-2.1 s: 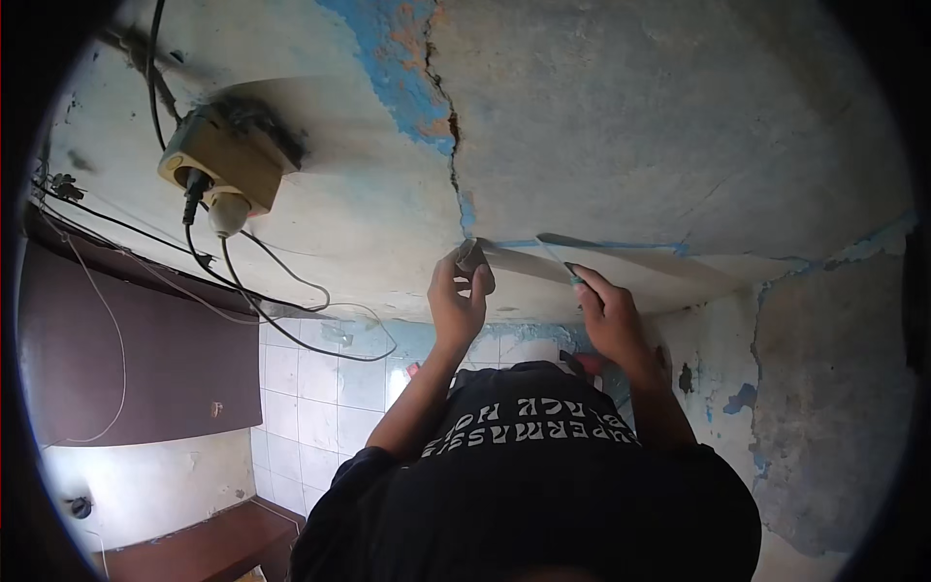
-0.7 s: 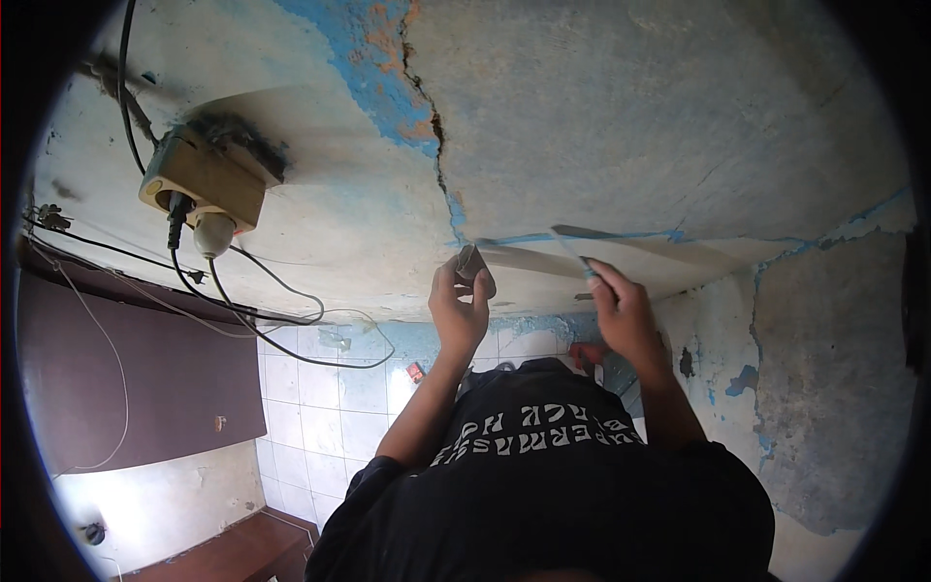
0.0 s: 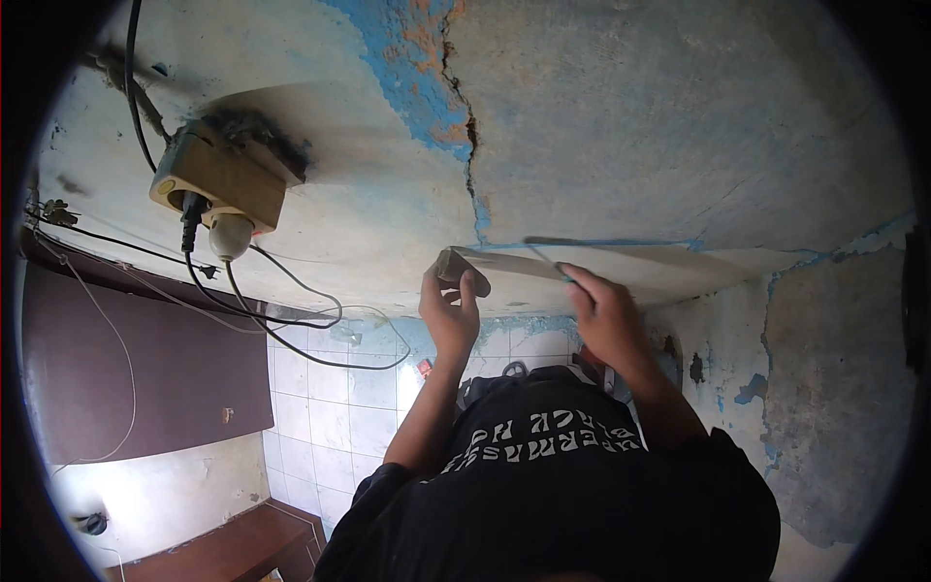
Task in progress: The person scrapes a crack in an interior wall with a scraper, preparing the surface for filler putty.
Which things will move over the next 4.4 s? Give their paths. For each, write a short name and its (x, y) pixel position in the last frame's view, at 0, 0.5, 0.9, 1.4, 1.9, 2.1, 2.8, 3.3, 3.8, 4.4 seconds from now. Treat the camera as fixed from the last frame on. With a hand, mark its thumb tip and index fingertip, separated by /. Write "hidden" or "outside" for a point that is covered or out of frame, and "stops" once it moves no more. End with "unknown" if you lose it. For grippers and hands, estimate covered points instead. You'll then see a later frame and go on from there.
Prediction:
narrow scraper with teal handle: (557, 269) (560, 270) (551, 270) (533, 276) (531, 271) (540, 275) (542, 273) (546, 274) (521, 273) (521, 274)
left hand: (467, 272)/(449, 259) (450, 267)/(431, 258) (449, 265)/(428, 257) (465, 265)/(441, 251) (464, 264)/(441, 249) (466, 264)/(442, 248) (472, 267)/(452, 250) (472, 268)/(451, 253) (469, 266)/(449, 250) (462, 263)/(442, 250)
right hand: (574, 288)/(569, 268) (568, 290)/(562, 268) (555, 290)/(549, 270) (545, 293)/(540, 273) (542, 290)/(538, 270) (543, 293)/(537, 273) (550, 291)/(546, 271) (551, 292)/(546, 271) (534, 291)/(529, 270) (532, 289)/(528, 269)

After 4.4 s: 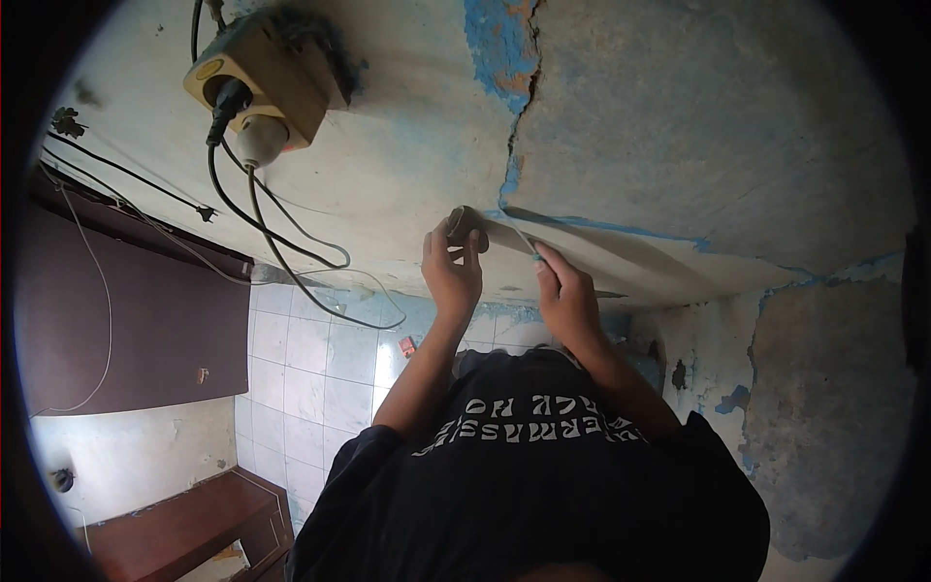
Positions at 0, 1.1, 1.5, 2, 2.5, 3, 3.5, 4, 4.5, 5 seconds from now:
folded brown sandpaper: (465, 226) (463, 226) (463, 227) (462, 229) (517, 237) (512, 237) (537, 237) (538, 232) (584, 238) (586, 239)
narrow scraper with teal handle: (532, 249) (550, 248) (530, 247) (564, 254) (655, 287) (673, 278) (665, 281) (658, 280) (654, 281) (648, 281)
left hand: (473, 233)/(454, 217) (472, 229)/(452, 218) (470, 232)/(452, 221) (470, 237)/(454, 221) (527, 248)/(517, 235) (520, 243)/(512, 244) (546, 237)/(536, 234) (553, 237)/(543, 226) (584, 243)/(576, 230) (593, 246)/(585, 232)
right hand: (543, 265)/(540, 246) (553, 265)/(550, 245) (542, 265)/(540, 246) (573, 274)/(570, 253) (658, 307)/(655, 281) (679, 299)/(671, 278) (673, 295)/(663, 275) (664, 299)/(656, 274) (659, 300)/(653, 275) (653, 300)/(647, 276)

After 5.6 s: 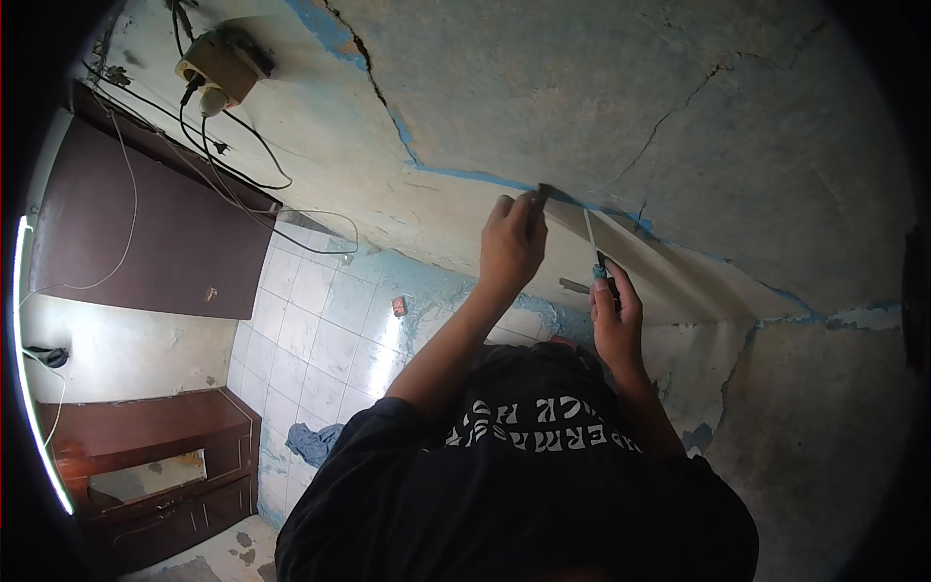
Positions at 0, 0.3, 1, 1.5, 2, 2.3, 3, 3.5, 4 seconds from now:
folded brown sandpaper: (537, 207) (546, 209) (499, 223) (508, 211) (483, 197) (472, 197) (463, 190) (456, 189) (453, 193)
narrow scraper with teal handle: (598, 262) (606, 256) (601, 244) (605, 243) (600, 242) (589, 236) (592, 238) (566, 229) (571, 232)
left hand: (539, 216)/(537, 198) (551, 219)/(547, 202) (506, 222)/(491, 214) (507, 204)/(498, 202) (482, 190)/(472, 190) (470, 187)/(460, 189) (463, 184)/(451, 184) (458, 184)/(444, 184) (464, 199)/(445, 189)
right hand: (598, 283)/(600, 259) (605, 278)/(609, 253) (607, 261)/(604, 244) (612, 260)/(612, 242) (607, 259)/(606, 239) (599, 255)/(598, 234) (597, 256)/(594, 235) (578, 247)/(577, 226) (573, 247)/(574, 227)

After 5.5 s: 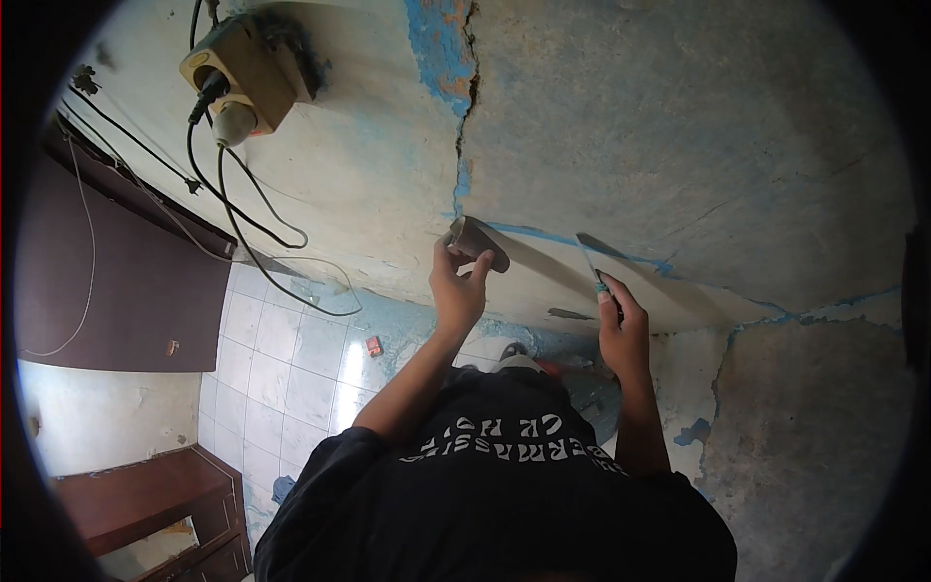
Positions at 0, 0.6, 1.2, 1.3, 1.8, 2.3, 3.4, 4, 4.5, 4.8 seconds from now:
folded brown sandpaper: (476, 243) (481, 240) (477, 243) (475, 246) (469, 237) (468, 241) (455, 243) stops
narrow scraper with teal handle: (598, 279) (599, 278) (598, 278) (576, 271) (569, 268) (560, 269) (552, 267) (525, 263) stops
left hand: (489, 253)/(462, 235) (490, 250)/(465, 233) (486, 253)/(463, 231) (483, 254)/(459, 233) (478, 247)/(458, 232) (477, 252)/(450, 231) (464, 255)/(436, 230) stops
right hand: (600, 294)/(596, 275) (598, 292)/(596, 274) (597, 290)/(593, 274) (586, 289)/(583, 271) (579, 284)/(575, 267) (570, 287)/(568, 268) (565, 283)/(560, 267) (545, 282)/(540, 261) (541, 278)/(534, 257) (533, 279)/(527, 258)

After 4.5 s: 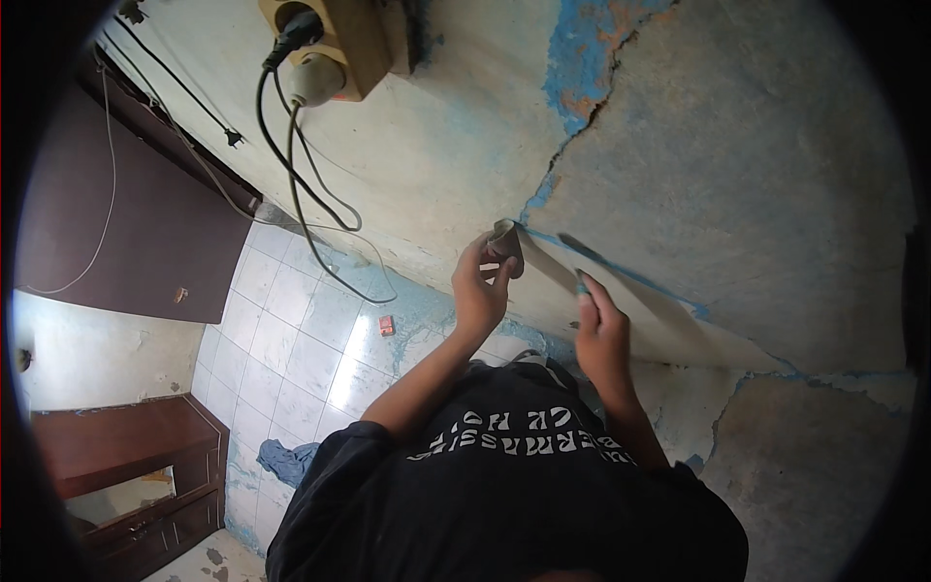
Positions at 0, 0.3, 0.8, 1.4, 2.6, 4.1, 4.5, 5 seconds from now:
folded brown sandpaper: (505, 244) (503, 245) (501, 245) (501, 243) (505, 244) (499, 246) (500, 247) (539, 258)
narrow scraper with teal handle: (579, 279) (574, 279) (588, 287) (574, 279) (557, 268) (539, 263) (555, 268) (636, 310)
left hand: (509, 260)/(492, 231) (506, 258)/(487, 231) (507, 260)/(488, 232) (507, 258)/(487, 230) (511, 260)/(491, 232) (506, 262)/(485, 235) (507, 264)/(488, 236) (542, 272)/(532, 245)
right hand: (587, 299)/(583, 276) (579, 298)/(577, 275) (589, 304)/(587, 282) (580, 299)/(578, 276) (565, 289)/(563, 266) (548, 280)/(547, 259) (562, 288)/(561, 268) (638, 327)/(636, 307)

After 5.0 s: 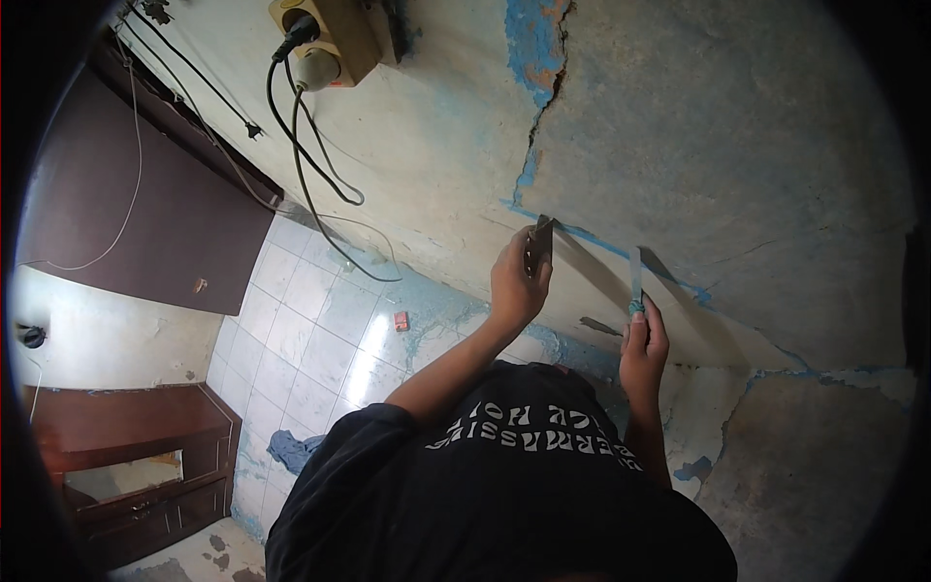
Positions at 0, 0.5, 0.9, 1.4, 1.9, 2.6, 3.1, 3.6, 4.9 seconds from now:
folded brown sandpaper: (540, 243) (542, 242) (556, 248) (599, 268) (547, 256) (511, 234) (505, 230) stops
narrow scraper with teal handle: (637, 297) (655, 297) (656, 301) (657, 304) (621, 278) (609, 286) (595, 271) (619, 289) (621, 288)
left hand: (543, 257)/(532, 230) (548, 259)/(538, 230) (560, 264)/(554, 232) (591, 281)/(592, 252) (554, 267)/(534, 239) (518, 246)/(500, 217) (515, 241)/(496, 210) (510, 246)/(497, 215) (508, 250)/(496, 218)
right hand: (639, 314)/(638, 294) (655, 315)/(651, 297) (658, 317)/(654, 298) (659, 324)/(653, 303) (624, 298)/(618, 278) (611, 307)/(613, 284) (602, 288)/(602, 270) (619, 307)/(621, 288) (611, 303)/(611, 285)

